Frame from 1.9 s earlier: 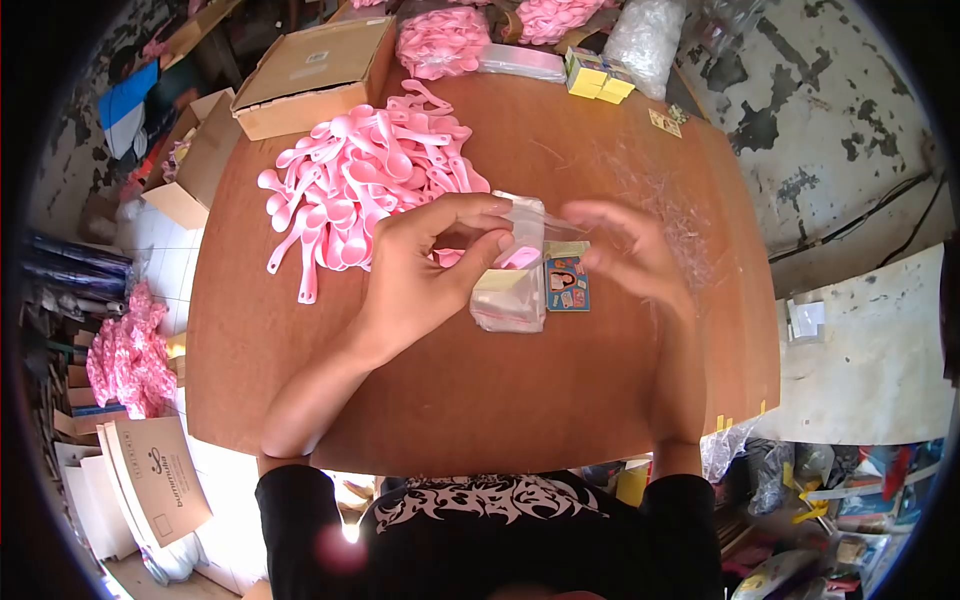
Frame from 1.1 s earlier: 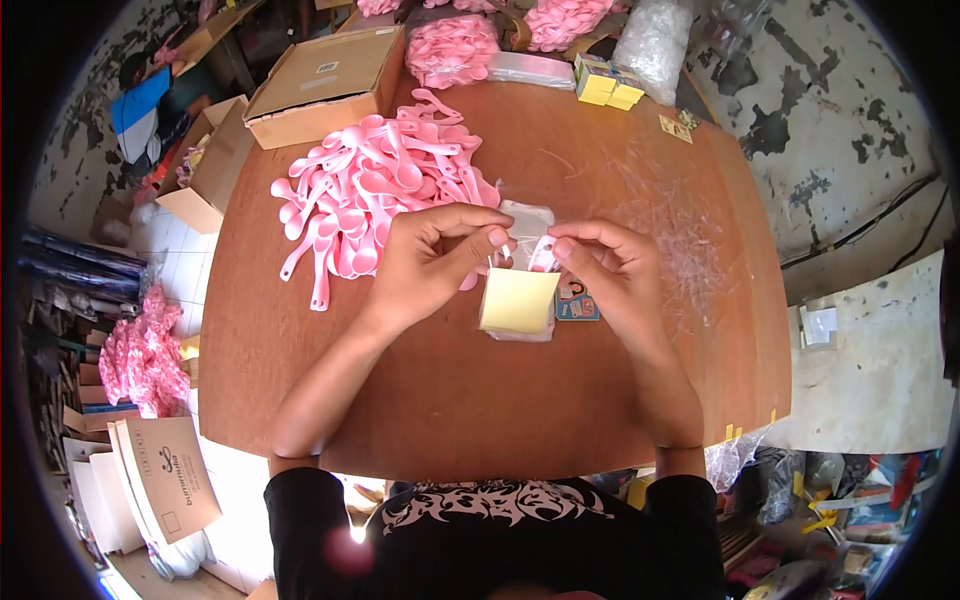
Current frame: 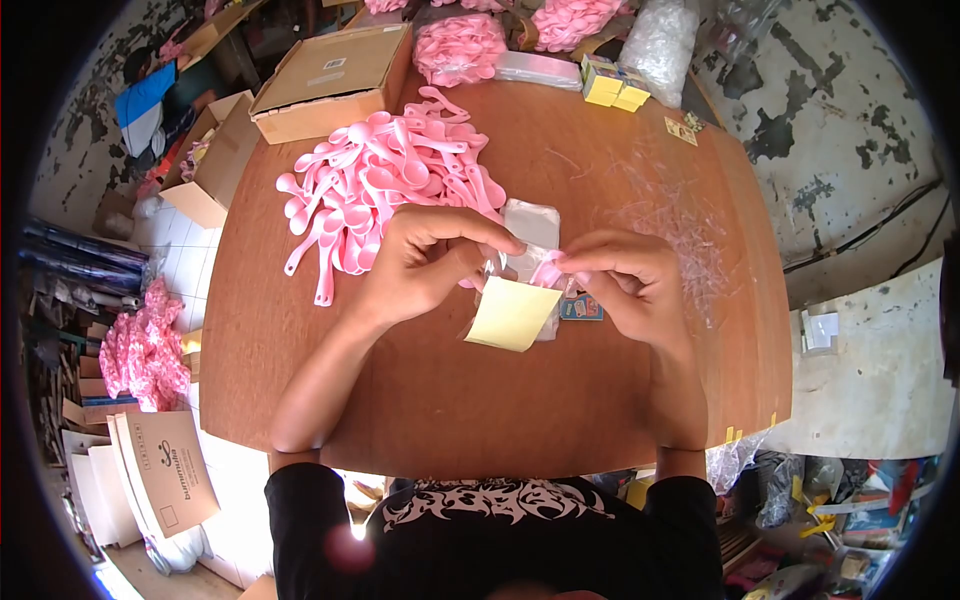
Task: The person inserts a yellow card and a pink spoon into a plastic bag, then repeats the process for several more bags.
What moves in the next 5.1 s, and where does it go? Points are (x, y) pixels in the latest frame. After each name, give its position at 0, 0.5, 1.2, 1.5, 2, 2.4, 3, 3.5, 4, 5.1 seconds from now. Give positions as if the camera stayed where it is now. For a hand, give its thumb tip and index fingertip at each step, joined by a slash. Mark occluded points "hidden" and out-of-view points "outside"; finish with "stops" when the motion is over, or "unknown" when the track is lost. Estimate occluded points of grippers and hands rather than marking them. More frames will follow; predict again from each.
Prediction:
clear plastic bag: hidden hidden (532, 268) (526, 271) (535, 267) (491, 186) (502, 227) (519, 270) (521, 259) (443, 221)
yellow-backed printed card: (581, 306) (581, 306) (581, 306) (581, 306) (581, 306) (576, 292) (550, 232) (500, 285) (498, 278) (402, 271)
left hand: (475, 249)/(510, 243) (513, 306)/(528, 228) (248, 478)/(219, 482) (145, 370)/(108, 357) (525, 263)/(543, 238) (491, 197)/(492, 167) (527, 244)/(535, 212) (538, 255)/(548, 229) (544, 274)/(556, 225) (466, 214)/(469, 180)
right hand: (584, 267)/(562, 261) (546, 295)/(561, 260) (541, 298)/(543, 288) (541, 304)/(541, 300) (577, 290)/(581, 286) (595, 312)/(593, 300) (614, 202)/(609, 198) (558, 248)/(554, 235) (540, 278)/(529, 264) (569, 189)/(537, 157)

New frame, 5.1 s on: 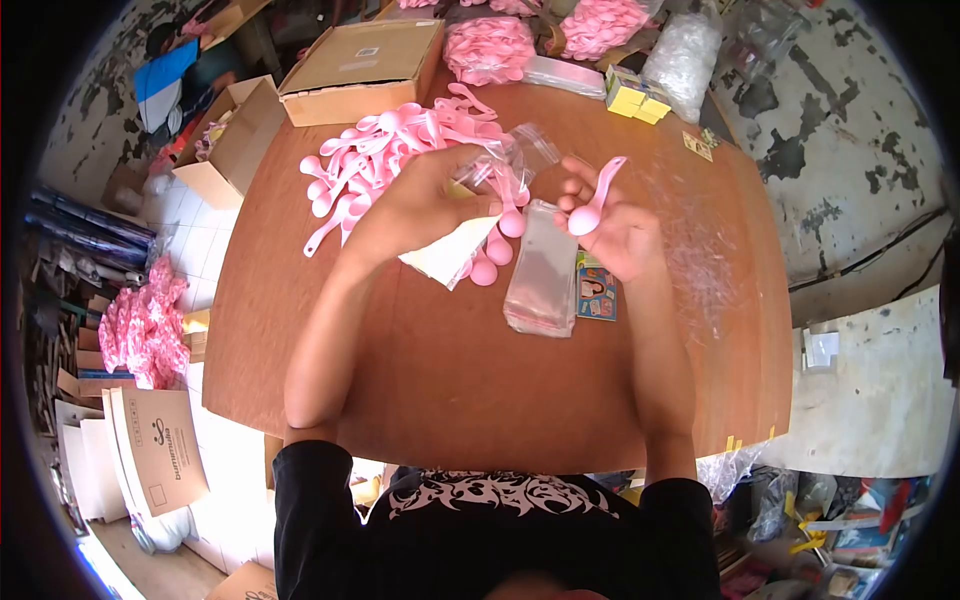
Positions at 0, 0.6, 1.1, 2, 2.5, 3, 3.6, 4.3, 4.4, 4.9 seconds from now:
clear plastic bag: (480, 210) (537, 285) (540, 281) (540, 274) (546, 271) (548, 288) (560, 302) (564, 264) (566, 272) (560, 258)
yellow-backed printed card: (453, 247) (528, 304) (532, 291) (535, 292) (540, 288) (529, 310) (540, 314) (552, 279) (553, 288) (553, 278)
pink plastic spoon: (598, 198) (617, 207) (606, 206) (558, 231) (561, 260) (556, 279) (560, 309) (587, 256) (588, 260) (585, 237)
left hand: (505, 204)/(508, 173) (583, 268)/(589, 234) (581, 262)/(583, 233) (578, 246)/(579, 218) (561, 229)/(567, 210) (570, 233)/(579, 223) (556, 289)/(583, 256) (574, 247)/(573, 236) (575, 245)/(574, 234) (572, 244)/(572, 221)
right hand: (600, 191)/(570, 159) (655, 177)/(603, 158) (623, 179)/(629, 162) (584, 205)/(587, 192) (590, 214)/(594, 187) (608, 224)/(613, 213) (612, 249)/(610, 243) (680, 234)/(684, 220) (635, 255)/(636, 228) (607, 219)/(594, 209)

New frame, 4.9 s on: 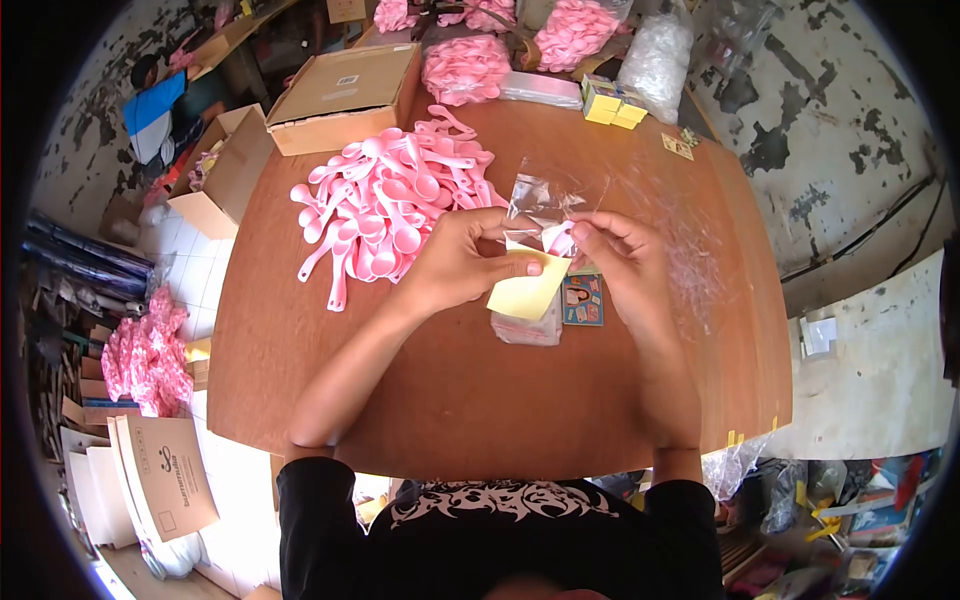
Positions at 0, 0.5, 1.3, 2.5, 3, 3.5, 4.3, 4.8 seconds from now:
clear plastic bag: (534, 267) (536, 282) (526, 291) hidden hidden hidden hidden hidden
yellow-backed printed card: (528, 286) (533, 300) (520, 305) hidden hidden hidden hidden hidden
clear plastic bag: hidden hidden hidden (533, 274) (518, 209) (528, 241) (524, 279) (494, 259)
yellow-backed printed card: (582, 298) (582, 298) (582, 298) hidden (581, 298) (600, 237) (520, 288) (466, 289)
left hand: (543, 253)/(543, 231) (516, 221)/(527, 202) (502, 240)/(519, 230) (431, 338)/(452, 301) (516, 207)/(516, 194) (529, 240)/(535, 222) (550, 266)/(559, 248) (497, 255)/(518, 203)
right hand: (576, 225)/(564, 217) (577, 231)/(567, 220) (570, 265)/(566, 248) (547, 305)/(544, 302) (588, 323)/(589, 308) (652, 232)/(647, 227) (565, 271)/(555, 261) (548, 233)/(536, 232)

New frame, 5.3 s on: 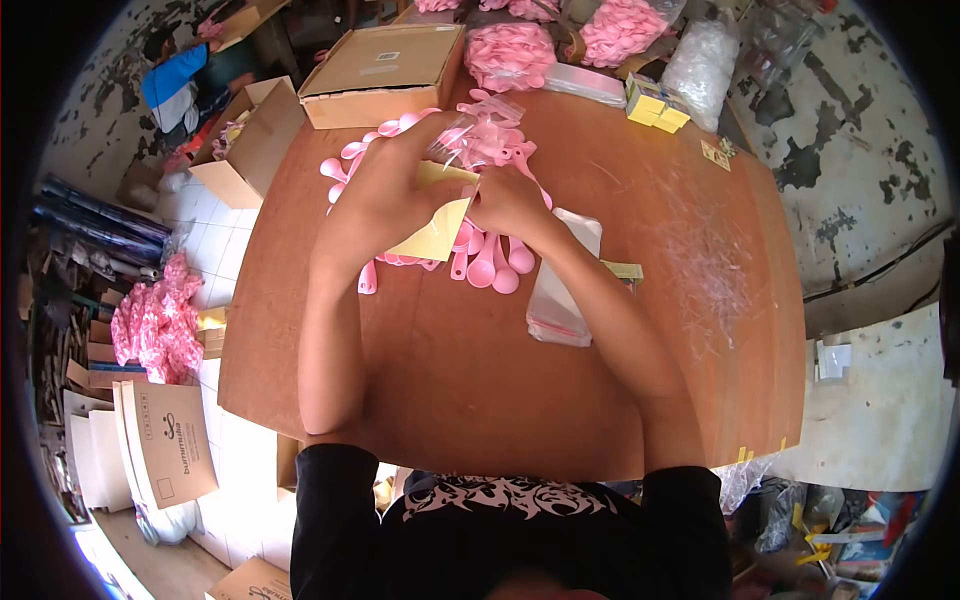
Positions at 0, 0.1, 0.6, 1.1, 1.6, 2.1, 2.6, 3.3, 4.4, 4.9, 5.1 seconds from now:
clear plastic bag: (454, 180) (457, 180) (497, 202) (549, 249) (548, 276) (567, 297) (608, 292) (612, 309) (548, 341) (545, 358) (445, 461)
yellow-backed printed card: (437, 220) (439, 221) (471, 246) (531, 274) (523, 300) (542, 311) (586, 314) hidden (544, 356) (544, 375) (433, 468)
pink plastic spoon: hidden hidden (626, 164) (582, 206) (564, 256) (582, 294) (621, 295) (629, 315) (564, 298) (567, 308) (463, 438)
left hand: (464, 178)/(470, 113) (471, 179)/(477, 114) (508, 214)/(513, 148) (571, 209)/(580, 195) (578, 214)/(583, 203) (579, 267)/(591, 246) (607, 242)/(627, 220) (626, 333)/(641, 227) (518, 284)/(539, 273) (534, 335)/(541, 310) (414, 451)/(432, 436)
right hand: (467, 201)/(478, 200) (468, 207)/(479, 205) (673, 144)/(658, 138) (620, 163)/(603, 163) (600, 201)/(604, 191) (617, 240)/(623, 237) (718, 264)/(716, 264) (641, 281)/(638, 276) (599, 296)/(582, 291) (573, 337)/(584, 306) (592, 339)/(592, 317)

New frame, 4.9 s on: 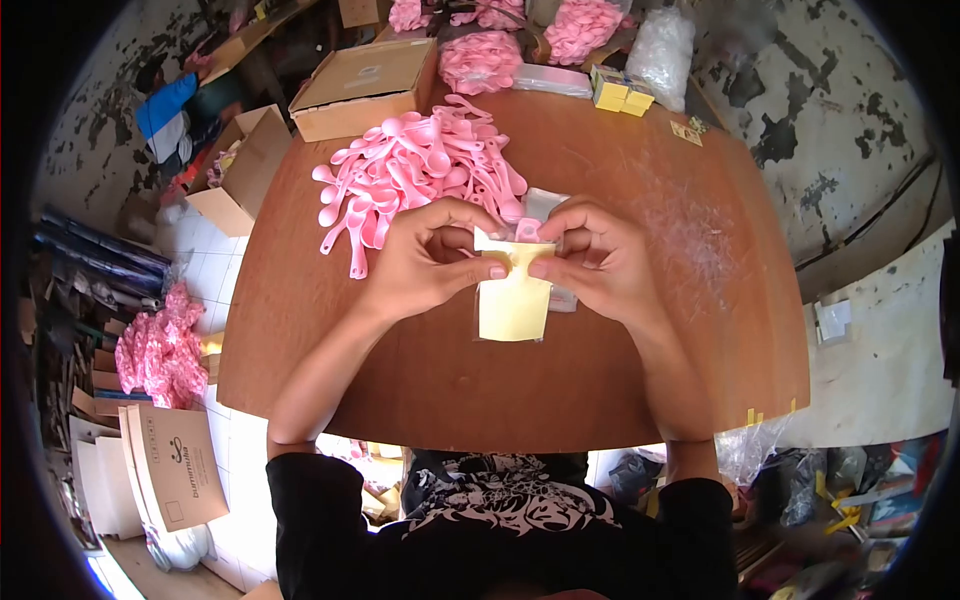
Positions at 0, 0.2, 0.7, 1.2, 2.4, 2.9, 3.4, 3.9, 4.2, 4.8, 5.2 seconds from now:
clear plastic bag: (513, 282) (426, 398) hidden hidden hidden hidden hidden hidden hidden hidden hidden
yellow-backed printed card: (513, 297) (416, 408) hidden hidden hidden hidden hidden hidden hidden hidden hidden
pink plastic spoon: (526, 232) (443, 374) hidden hidden hidden hidden hidden hidden hidden hidden hidden
clear plastic bag: hidden (555, 244) (555, 244) (552, 264) (528, 182) (570, 190) (574, 210) (560, 226) (568, 226) (554, 239) (549, 247)
yellow-backed printed card: (595, 276) (595, 276) (595, 276) (595, 276) (598, 269) (610, 152) (604, 169) (594, 196) (580, 212) (548, 243) (545, 252)
left hand: (499, 260)/(502, 234) (396, 391)/(410, 368) (401, 459)/(418, 431) (535, 280)/(535, 250) (517, 188)/(515, 159) (554, 190)/(554, 142) (562, 211)/(569, 155) (552, 215)/(559, 157) (574, 221)/(581, 159) (571, 212)/(571, 172) (570, 212)/(574, 178)
right hand: (537, 261)/(543, 231) (558, 267)/(555, 246) (557, 279)/(558, 276) (569, 249)/(570, 245) (626, 281)/(631, 271) (661, 145)/(660, 136) (657, 161)/(655, 154) (639, 178)/(640, 176) (616, 190)/(614, 183) (588, 218)/(578, 207) (585, 231)/(573, 213)

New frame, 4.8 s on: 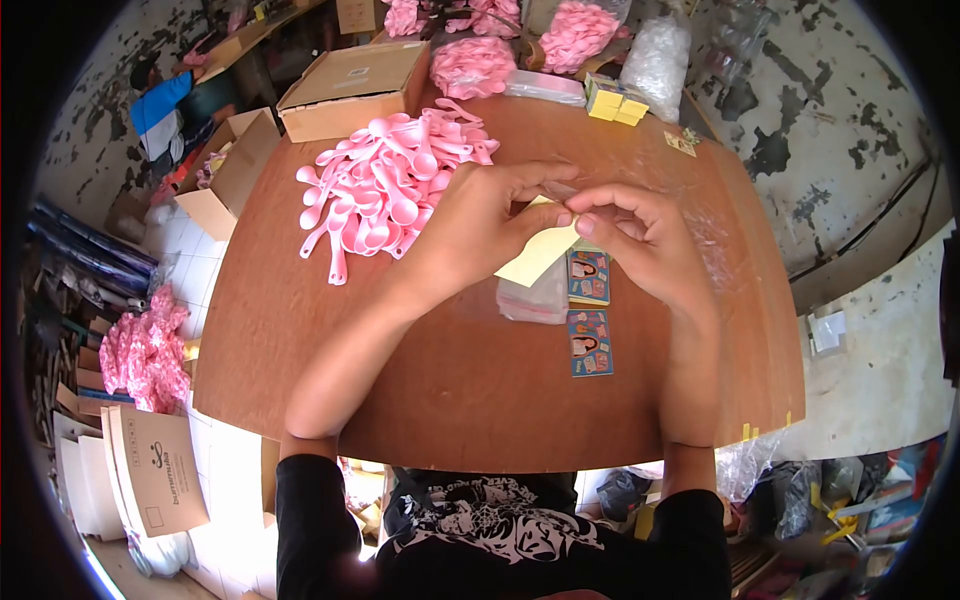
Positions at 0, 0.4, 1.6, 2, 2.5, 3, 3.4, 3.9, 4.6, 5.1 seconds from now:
clear plastic bag: (546, 240) (542, 250) (397, 166) (480, 194) (561, 249) (565, 261) (560, 254) (581, 217) (513, 319) (513, 319)
yellow-backed printed card: (538, 247) (534, 257) (364, 219) (448, 248) (527, 300) (541, 289) (540, 283) (523, 302) (502, 326) (502, 326)
pink plastic spoon: hidden hidden hidden (583, 126) (625, 165) (594, 190) (579, 213) (560, 251) (536, 297) (536, 297)
left hand: (565, 211)/(565, 169) (564, 211)/(569, 175) (387, 152)/(381, 94) (493, 190)/(500, 140) (592, 268)/(595, 212) (578, 196)/(590, 222) (564, 182)/(593, 206) (578, 200)/(556, 143) (529, 156)/(538, 153) (555, 196)/(555, 173)
right hand: (583, 218)/(572, 207) (580, 233)/(567, 213) (349, 172)/(340, 152) (558, 135)/(554, 123) (610, 160)/(609, 141) (601, 145)/(586, 144) (593, 161)/(593, 140) (616, 157)/(620, 135) (576, 228)/(575, 207) (576, 269)/(579, 269)

